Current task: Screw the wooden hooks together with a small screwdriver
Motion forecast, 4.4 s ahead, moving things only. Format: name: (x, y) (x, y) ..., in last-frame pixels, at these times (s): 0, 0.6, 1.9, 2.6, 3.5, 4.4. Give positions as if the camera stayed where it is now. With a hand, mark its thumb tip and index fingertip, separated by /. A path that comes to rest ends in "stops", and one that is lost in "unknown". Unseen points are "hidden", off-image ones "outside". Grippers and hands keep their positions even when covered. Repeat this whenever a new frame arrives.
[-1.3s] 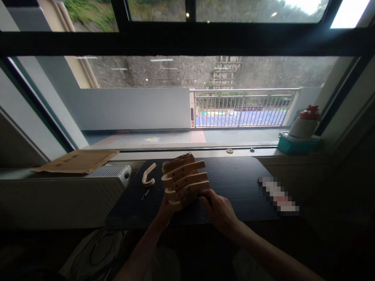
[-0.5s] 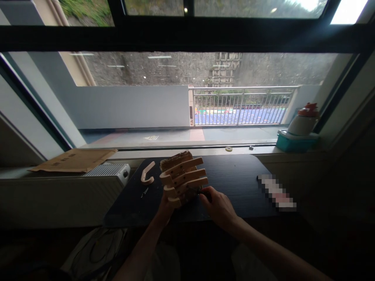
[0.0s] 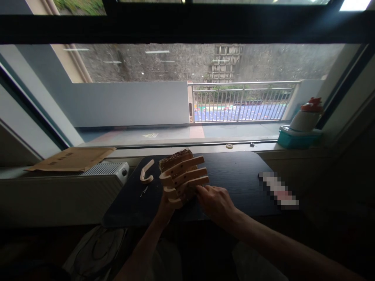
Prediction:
small black screwdriver: hidden hidden (207, 177) (210, 183) (194, 190) hidden
right hand: (201, 194)/(198, 194) (196, 195)/(195, 197) (204, 180)/(202, 182) (210, 186)/(210, 179) (200, 195)/(197, 194) (193, 199)/(192, 199)

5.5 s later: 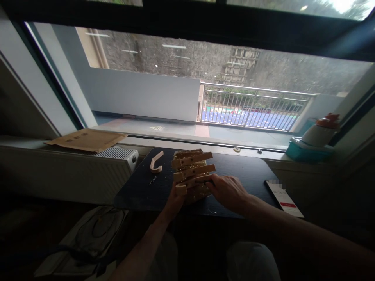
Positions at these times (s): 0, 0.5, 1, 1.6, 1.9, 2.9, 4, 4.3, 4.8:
right hand: (209, 182)/(212, 184) (206, 185)/(205, 185) (206, 184)/(204, 184) (206, 183)/(205, 181) (204, 186)/(203, 186) (209, 185)/(210, 188) (210, 185)/(208, 180) (210, 186)/(206, 185) (209, 184)/(204, 182)

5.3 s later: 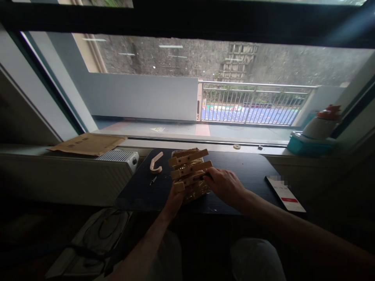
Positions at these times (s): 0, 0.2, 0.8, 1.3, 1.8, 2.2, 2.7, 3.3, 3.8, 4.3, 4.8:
right hand: (206, 176)/(209, 179) (207, 182)/(205, 179) (204, 181)/(208, 184) (202, 181)/(204, 182) (201, 187)/(201, 185) (205, 177)/(208, 181) (199, 183)/(199, 183) (200, 184)/(199, 184) (201, 180)/(205, 181) (201, 183)/(201, 182) (201, 185)/(201, 184)

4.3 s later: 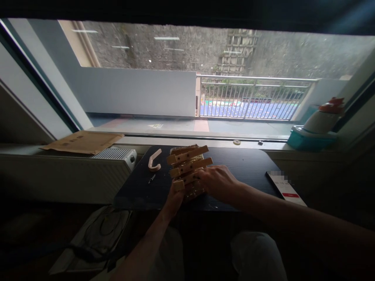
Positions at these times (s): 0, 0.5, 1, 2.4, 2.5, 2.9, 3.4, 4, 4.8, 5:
tape-wrapped block with wooden hooks: (189, 171) (188, 171) (188, 172) (189, 172) (188, 173) (188, 172) (189, 172) (192, 172) (206, 177) (206, 177)
small black screwdriver: (199, 175) (199, 175) (199, 176) (198, 175) (199, 176) (201, 176) (203, 177) (206, 178) (224, 168) (227, 168)
left hand: (190, 184)/(185, 175) (190, 185)/(186, 176) (190, 185)/(185, 175) (191, 185)/(185, 175) (191, 185)/(187, 176) (190, 185)/(187, 177) (191, 185)/(188, 175) (191, 183)/(187, 175) (194, 177)/(191, 172) (196, 178)/(192, 172)
right hand: (201, 181)/(200, 180) (201, 183)/(200, 182) (203, 176)/(206, 177) (202, 172)/(207, 178) (204, 173)/(209, 178) (199, 186)/(198, 186) (198, 178)/(200, 174) (208, 176)/(210, 188) (219, 173)/(217, 171) (219, 172)/(219, 168)

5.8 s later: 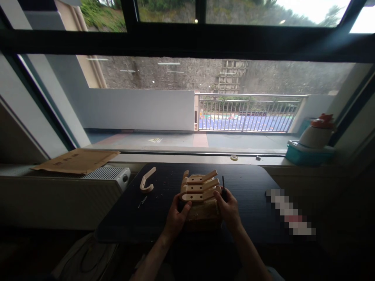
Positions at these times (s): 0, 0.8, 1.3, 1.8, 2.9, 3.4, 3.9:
small black screwdriver: (224, 190) (226, 199) (227, 201) (214, 189) (206, 183) (237, 197) (234, 201)
left hand: (190, 202)/(187, 195) (193, 204)/(188, 197) (191, 203)/(187, 197) (188, 205)/(187, 198) (186, 210)/(184, 200) (137, 210)/(134, 209) (132, 207)/(133, 209)
right hand: (215, 193)/(215, 190) (220, 203)/(220, 199) (222, 207)/(223, 200) (215, 190)/(212, 195) (206, 181)/(211, 183) (241, 198)/(240, 198) (237, 202)/(236, 200)

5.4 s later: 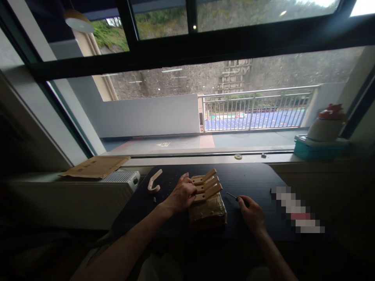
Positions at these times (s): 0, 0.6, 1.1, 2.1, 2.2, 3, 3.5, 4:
small black screwdriver: (236, 198) (238, 197) (211, 194) (197, 192) stops
left hand: (196, 195)/(201, 196) (195, 197)/(198, 198) (194, 197)/(199, 186) (193, 197)/(199, 186) (193, 197)/(199, 185) (194, 198)/(195, 196) (191, 201)/(184, 191) (190, 201)/(184, 190)
right hand: (240, 199)/(238, 198) (243, 197)/(241, 196) (210, 195)/(205, 195) (196, 192)/(198, 197) (197, 190)/(199, 195) stops

